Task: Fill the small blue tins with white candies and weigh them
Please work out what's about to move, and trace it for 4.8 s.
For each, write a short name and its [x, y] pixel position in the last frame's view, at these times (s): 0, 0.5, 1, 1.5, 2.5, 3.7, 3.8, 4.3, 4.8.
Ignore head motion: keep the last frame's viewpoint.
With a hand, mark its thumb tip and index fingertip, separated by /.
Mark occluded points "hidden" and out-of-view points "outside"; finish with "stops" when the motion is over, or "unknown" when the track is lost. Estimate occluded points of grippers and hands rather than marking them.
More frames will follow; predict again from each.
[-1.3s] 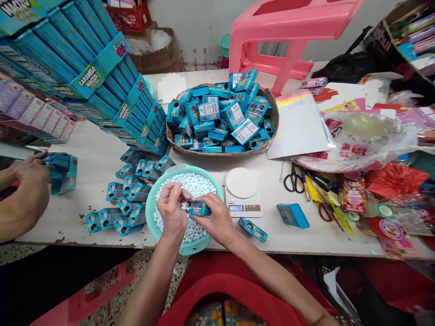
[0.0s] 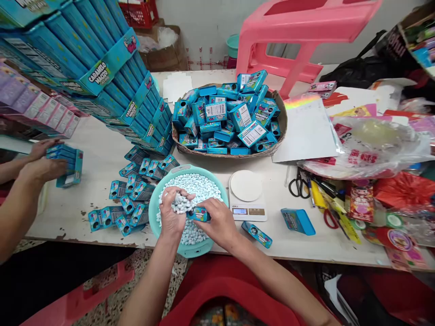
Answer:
small blue candy tin: [198, 215] [203, 211] [203, 213] [214, 212] [253, 184] stops
small blue candy tin: hidden hidden hidden hidden [225, 147] [218, 221] [216, 218] [198, 214] [200, 208]
left hand: [175, 192]/[178, 194] [183, 186]/[185, 194] [186, 183]/[188, 192] [185, 182]/[184, 187] [219, 151]/[212, 144] [190, 193]/[191, 196] [186, 192]/[187, 196] [177, 189]/[176, 191] [177, 185]/[181, 193]
right hand: [197, 220]/[198, 208] [198, 216]/[200, 204] [201, 217]/[202, 204] [214, 216]/[218, 201] [264, 189]/[270, 177] [214, 227]/[218, 215] [211, 225]/[215, 212] [194, 220]/[196, 208] [194, 216]/[197, 203]

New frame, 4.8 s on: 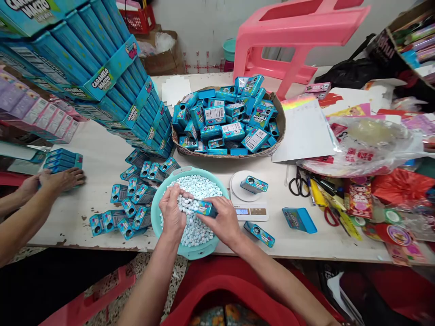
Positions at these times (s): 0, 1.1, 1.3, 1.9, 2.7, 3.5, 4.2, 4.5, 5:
small blue candy tin: [204, 208] [206, 210] [210, 215] [223, 211] [210, 211] [220, 208] [287, 214] [289, 214] [296, 216]
left hand: [181, 186]/[184, 194] [191, 184]/[195, 186] [183, 177]/[188, 178] [198, 187]/[195, 192] [199, 181]/[200, 189] [184, 176]/[187, 183] [259, 179]/[256, 179] [260, 181]/[255, 176] [217, 188]/[211, 193]
right hand: [198, 216]/[200, 204] [203, 215]/[207, 201] [210, 220]/[215, 204] [222, 216]/[226, 203] [208, 214]/[211, 202] [221, 214]/[226, 200] [293, 217]/[297, 208] [296, 216]/[299, 207] [303, 218]/[308, 210]

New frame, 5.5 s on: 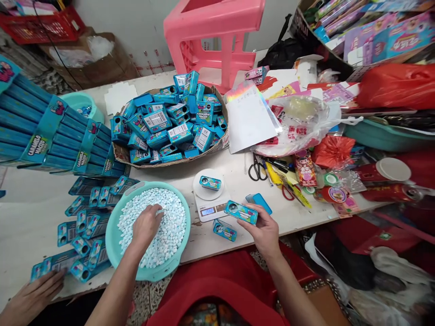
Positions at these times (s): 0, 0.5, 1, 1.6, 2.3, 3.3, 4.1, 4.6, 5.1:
small blue candy tin: [210, 183] [214, 180] [178, 204] [193, 214] [178, 218] [75, 319] [80, 252] [69, 255] [72, 254]
small blue candy tin: [241, 213] [235, 205] [211, 183] stops
left hand: [161, 211]/[162, 210] [209, 184]/[211, 175] [175, 210]/[171, 198] [176, 204]/[181, 201] [164, 209]/[167, 204] [87, 310]/[75, 308] [93, 249]/[76, 259] [87, 258]/[67, 270] [126, 200]/[122, 194]
right hand: [242, 222]/[249, 209] [233, 210]/[238, 199] [205, 194]/[213, 178] [190, 222]/[197, 209] [179, 227]/[186, 213] [186, 220]/[189, 206] [145, 225]/[148, 217] [168, 219]/[170, 211] [133, 307]/[136, 268]

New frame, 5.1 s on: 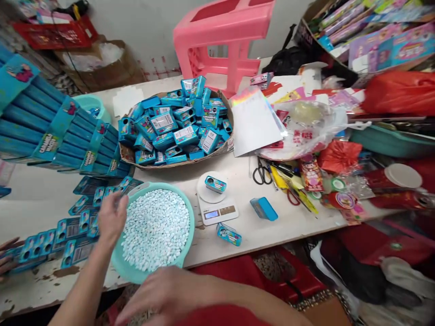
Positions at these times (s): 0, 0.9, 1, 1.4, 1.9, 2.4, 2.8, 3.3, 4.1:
small blue candy tin: [215, 185] [215, 185] [215, 185] [215, 185] [215, 185] [215, 185] [215, 185] [211, 186] [175, 212]
handful of white candies: hidden hidden [139, 225] [138, 224] [145, 226] [146, 230] [141, 219] [154, 213] [145, 209]
right hand: [139, 311]/[142, 270] [243, 230]/[242, 224] [243, 231]/[243, 225] [239, 230]/[239, 223] [245, 247]/[244, 238] [255, 248]/[253, 239] [242, 252]/[243, 243] [204, 191]/[208, 183] [171, 220]/[169, 208]

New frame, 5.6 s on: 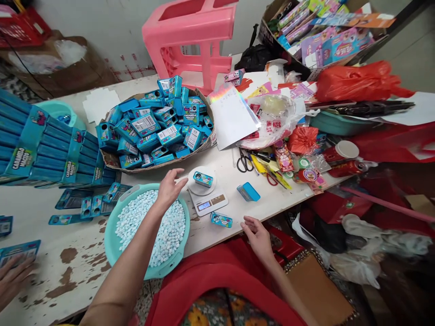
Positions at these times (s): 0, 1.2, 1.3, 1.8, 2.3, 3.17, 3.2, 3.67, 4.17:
small blue candy tin: [203, 179] [203, 179] [203, 179] [203, 179] [203, 179] [206, 178] [205, 178] [198, 205] [187, 206]
left hand: [188, 181]/[185, 171] [197, 177]/[197, 180] [198, 175]/[200, 177] [198, 174]/[199, 171] [198, 174]/[200, 172] [202, 182]/[206, 175] [203, 181]/[206, 176] [175, 190]/[190, 186] [166, 195]/[171, 194]
right hand: [243, 224]/[244, 219] [243, 216]/[243, 211] [246, 215]/[246, 212] [247, 213]/[246, 209] [242, 214]/[242, 210] [236, 223]/[240, 214] [236, 224]/[240, 214] [200, 212]/[201, 198] [188, 217]/[190, 203]

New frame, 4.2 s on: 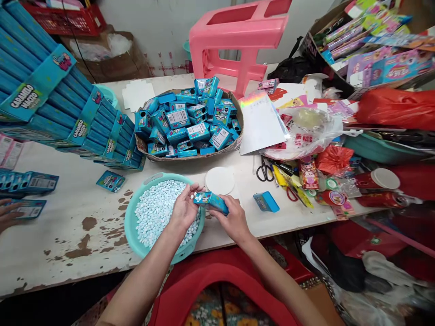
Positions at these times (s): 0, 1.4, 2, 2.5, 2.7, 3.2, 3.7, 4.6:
small blue candy tin: [210, 201] hidden [101, 220] stops
small blue candy tin: hidden [231, 193] [225, 179] [225, 179] [225, 179] [224, 179] [192, 203] [224, 180]
right hand: [211, 211]/[214, 198] [229, 197]/[234, 191] [249, 199]/[251, 193] [237, 191]/[240, 183] [230, 188]/[235, 177] [224, 184]/[227, 177] [193, 209]/[195, 197] [227, 187]/[231, 176]

